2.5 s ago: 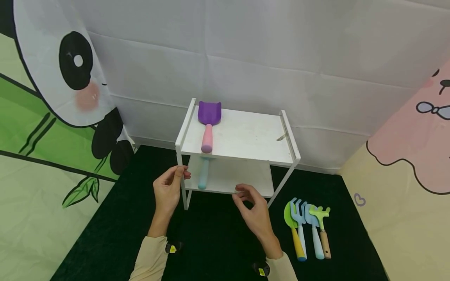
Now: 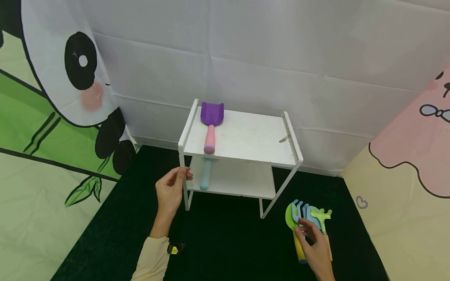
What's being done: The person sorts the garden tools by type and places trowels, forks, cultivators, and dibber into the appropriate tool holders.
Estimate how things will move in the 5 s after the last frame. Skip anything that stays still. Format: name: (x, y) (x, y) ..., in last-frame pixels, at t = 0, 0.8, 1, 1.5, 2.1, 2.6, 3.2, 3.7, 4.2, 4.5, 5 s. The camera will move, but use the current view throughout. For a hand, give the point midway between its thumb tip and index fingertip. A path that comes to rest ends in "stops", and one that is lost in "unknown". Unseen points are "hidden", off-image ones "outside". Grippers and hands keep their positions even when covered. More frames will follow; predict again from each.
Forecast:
green hand rake with wooden handle: (324, 231) (324, 231) (324, 231) (324, 231) (324, 231) (325, 234) (324, 239) (323, 242) (321, 241) (320, 240) (317, 237)
right hand: (290, 221) (313, 231) (317, 234) (326, 241) (321, 243) (320, 243) (315, 245) (314, 249) (312, 247) (312, 246) (309, 244)

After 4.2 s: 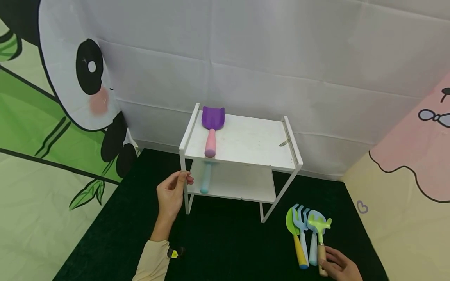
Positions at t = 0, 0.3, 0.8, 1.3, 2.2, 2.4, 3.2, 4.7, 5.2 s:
green hand rake with wooden handle: (321, 244) (320, 242) (316, 239) (312, 238) (300, 236) (295, 235) (276, 227) (255, 198) (252, 188)
right hand: (313, 251) (312, 249) (309, 248) (305, 248) (294, 244) (289, 244) (272, 235) (250, 207) (246, 197)

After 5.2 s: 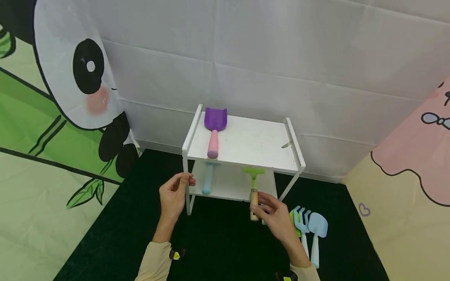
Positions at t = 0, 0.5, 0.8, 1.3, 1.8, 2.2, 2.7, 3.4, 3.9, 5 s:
green hand rake with wooden handle: (254, 190) (250, 183) (247, 180) (241, 174) (238, 172) (237, 170) stops
right hand: (248, 199) (243, 192) (240, 188) (236, 181) (232, 178) (230, 176) (229, 176) (231, 178) (235, 182) (246, 196)

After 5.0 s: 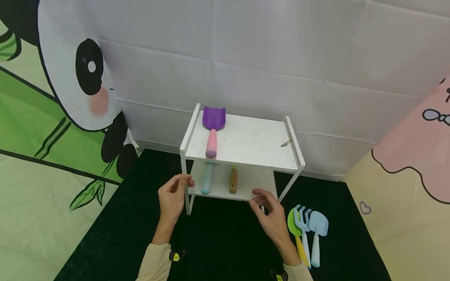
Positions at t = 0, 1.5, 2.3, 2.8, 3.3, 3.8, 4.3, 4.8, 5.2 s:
right hand: (245, 195) (266, 215) (284, 224) (295, 229) (305, 235) (310, 242) (309, 246) stops

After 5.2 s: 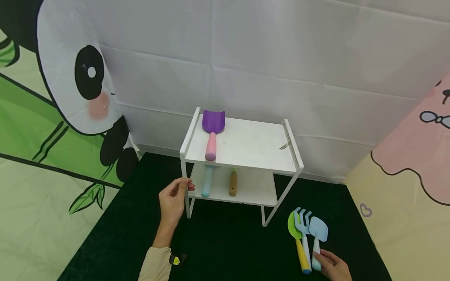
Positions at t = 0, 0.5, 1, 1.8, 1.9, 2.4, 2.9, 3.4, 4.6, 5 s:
light blue trowel: (316, 241) (316, 244) (315, 241) (313, 231) (313, 229) (313, 224) (309, 222) (302, 220) (276, 194) (270, 185)
right hand: (309, 250) (309, 253) (308, 251) (304, 243) (304, 242) (304, 239) (302, 238) (297, 239) (276, 215) (270, 206)

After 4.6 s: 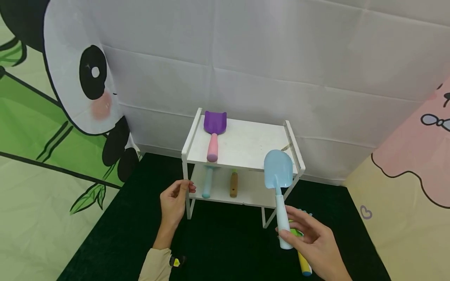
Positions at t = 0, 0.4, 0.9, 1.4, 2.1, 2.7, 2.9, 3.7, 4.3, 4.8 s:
light blue trowel: (279, 195) (273, 186) (265, 175) (259, 164) (251, 156) (249, 149) (247, 148) (246, 140) (244, 137) (244, 137)
right hand: (277, 217) (272, 207) (264, 195) (259, 181) (251, 166) (248, 156) (246, 155) (241, 146) stops

